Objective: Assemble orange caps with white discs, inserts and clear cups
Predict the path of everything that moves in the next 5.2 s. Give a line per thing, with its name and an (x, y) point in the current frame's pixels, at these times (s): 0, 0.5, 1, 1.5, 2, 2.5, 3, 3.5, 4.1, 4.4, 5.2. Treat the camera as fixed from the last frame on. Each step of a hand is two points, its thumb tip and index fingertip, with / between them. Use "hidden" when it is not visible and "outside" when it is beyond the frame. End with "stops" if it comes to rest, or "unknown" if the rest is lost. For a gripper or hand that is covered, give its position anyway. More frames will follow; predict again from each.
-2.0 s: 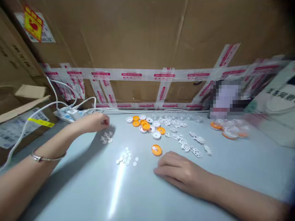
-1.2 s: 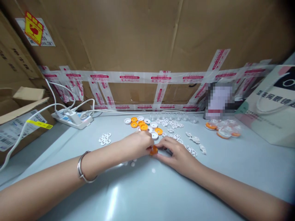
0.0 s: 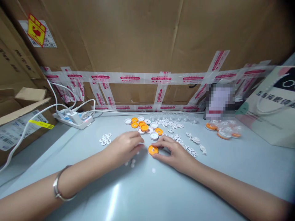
left hand: (141, 143)/(142, 144) (102, 130)/(102, 130) (103, 129)/(101, 130) (116, 129)/(113, 128) (153, 151)/(155, 152) (154, 151)/(157, 151) (147, 160)/(154, 156) (146, 158)/(156, 153) (146, 156)/(156, 151) (146, 157)/(156, 152) (147, 160)/(157, 153)

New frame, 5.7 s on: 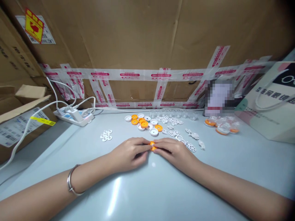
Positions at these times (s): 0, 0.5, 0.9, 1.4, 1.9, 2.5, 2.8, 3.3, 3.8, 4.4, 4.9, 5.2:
small white disc: hidden (137, 148) (139, 148) (149, 146) (148, 146) (149, 146) (150, 145) (150, 145) (150, 145) (148, 145) stops
small white disc: (153, 165) (153, 165) (153, 165) (153, 165) (153, 165) (153, 165) (153, 165) (153, 165) (153, 165) (153, 165) (154, 164) (156, 150)
left hand: (146, 154)/(157, 150) (137, 147)/(140, 144) (138, 149)/(139, 149) (149, 149)/(150, 146) (147, 148)/(149, 145) (145, 146)/(149, 143) (144, 148)/(151, 146) (143, 149)/(153, 148) (143, 150)/(152, 149) (152, 150)/(151, 143) stops
right hand: (156, 150)/(151, 147) (154, 152)/(152, 141) (153, 151)/(151, 144) (153, 153)/(150, 146) (154, 154)/(148, 147) (154, 151)/(147, 142) (154, 150)/(147, 141) (153, 149)/(147, 141) (153, 150)/(146, 140) (155, 145)/(157, 138) (155, 166)/(154, 166) (159, 150)/(155, 154)

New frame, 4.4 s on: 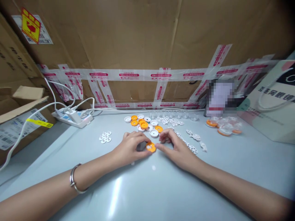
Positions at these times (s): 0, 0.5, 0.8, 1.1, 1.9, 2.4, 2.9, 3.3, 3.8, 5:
small white disc: (153, 168) (154, 168) (156, 152) (153, 146) stops
orange cap: (144, 125) (144, 125) (144, 125) (144, 125) (144, 125) (144, 125) (144, 125) (144, 125) (144, 125) (131, 130)
left hand: (152, 153)/(152, 145) (151, 153)/(152, 146) (150, 153)/(151, 146) (151, 153)/(151, 146) (152, 154)/(152, 147) (151, 153)/(151, 147) (148, 152)/(149, 154) (149, 152)/(150, 152) (136, 132)/(137, 129) (133, 134)/(132, 134)
right hand: (156, 147)/(158, 140) (156, 169)/(154, 169) (159, 153)/(156, 156) (157, 148)/(152, 148) (157, 151)/(152, 151) (157, 153)/(150, 150) (155, 153)/(152, 153) (156, 152)/(151, 148) (155, 154)/(153, 144) (158, 142)/(157, 136)

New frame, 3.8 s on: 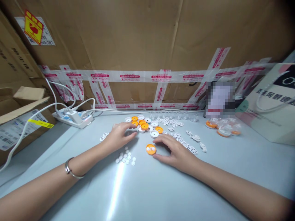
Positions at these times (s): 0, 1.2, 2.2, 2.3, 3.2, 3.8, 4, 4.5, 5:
orange cap: (145, 126) (131, 131) hidden hidden hidden (132, 133) stops
round white cap: (154, 134) (155, 134) (159, 133) (158, 137) (153, 143) (151, 146) stops
left hand: (137, 133)/(138, 129) (134, 134)/(133, 135) (147, 149)/(151, 139) (149, 151)/(152, 137) (151, 144)/(153, 143) (151, 150)/(151, 150) (151, 151)/(151, 151) (150, 152)/(152, 147) (151, 152)/(156, 147)
right hand: (155, 155)/(153, 145) (158, 143)/(157, 137) (164, 133)/(160, 129) (161, 135)/(157, 133) (152, 149)/(151, 141) (152, 155)/(151, 147) (152, 154)/(151, 147) (154, 154)/(152, 148) (154, 154)/(151, 148)

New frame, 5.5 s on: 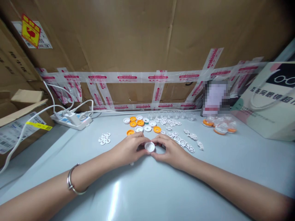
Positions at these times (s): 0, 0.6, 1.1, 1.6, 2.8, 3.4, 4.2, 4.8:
white plastic insert: hidden hidden hidden hidden hidden (179, 135) (177, 128) (148, 151)
left hand: (149, 151)/(152, 146) (146, 151)/(153, 145) (149, 151)/(149, 146) (149, 153)/(150, 140) (147, 157)/(152, 146) (147, 156)/(152, 146) (145, 152)/(150, 142) (146, 153)/(153, 147)
right hand: (153, 153)/(149, 147) (152, 151)/(151, 141) (152, 150)/(150, 145) (173, 119)/(172, 120) (173, 129)/(173, 129) (182, 135)/(181, 135) (174, 128)/(174, 128) (150, 153)/(152, 154)

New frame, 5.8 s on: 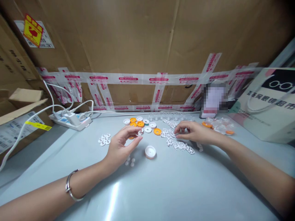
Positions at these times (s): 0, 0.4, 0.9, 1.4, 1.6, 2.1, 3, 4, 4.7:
white plastic insert: (141, 133) (141, 135) (141, 136) (147, 141) (151, 149) (153, 149) (153, 147) (154, 145) (142, 133)
white plastic insert: (170, 142) (170, 142) (169, 142) (157, 143) (155, 148) (154, 149) (154, 147) (155, 145) (143, 133)
left hand: (141, 137)/(142, 130) (141, 139)/(143, 131) (142, 140)/(144, 133) (146, 146)/(151, 139) (150, 152)/(158, 145) (149, 150)/(156, 146) (150, 149)/(157, 144) (150, 149)/(155, 146) (143, 137)/(144, 131)
right hand: (176, 137)/(176, 135) (175, 136)/(175, 136) (172, 144)/(168, 142) (158, 141)/(156, 142) (154, 147)/(149, 145) (154, 145)/(149, 146) (153, 143)/(153, 146) (152, 146)/(153, 144) (181, 134)/(180, 130)

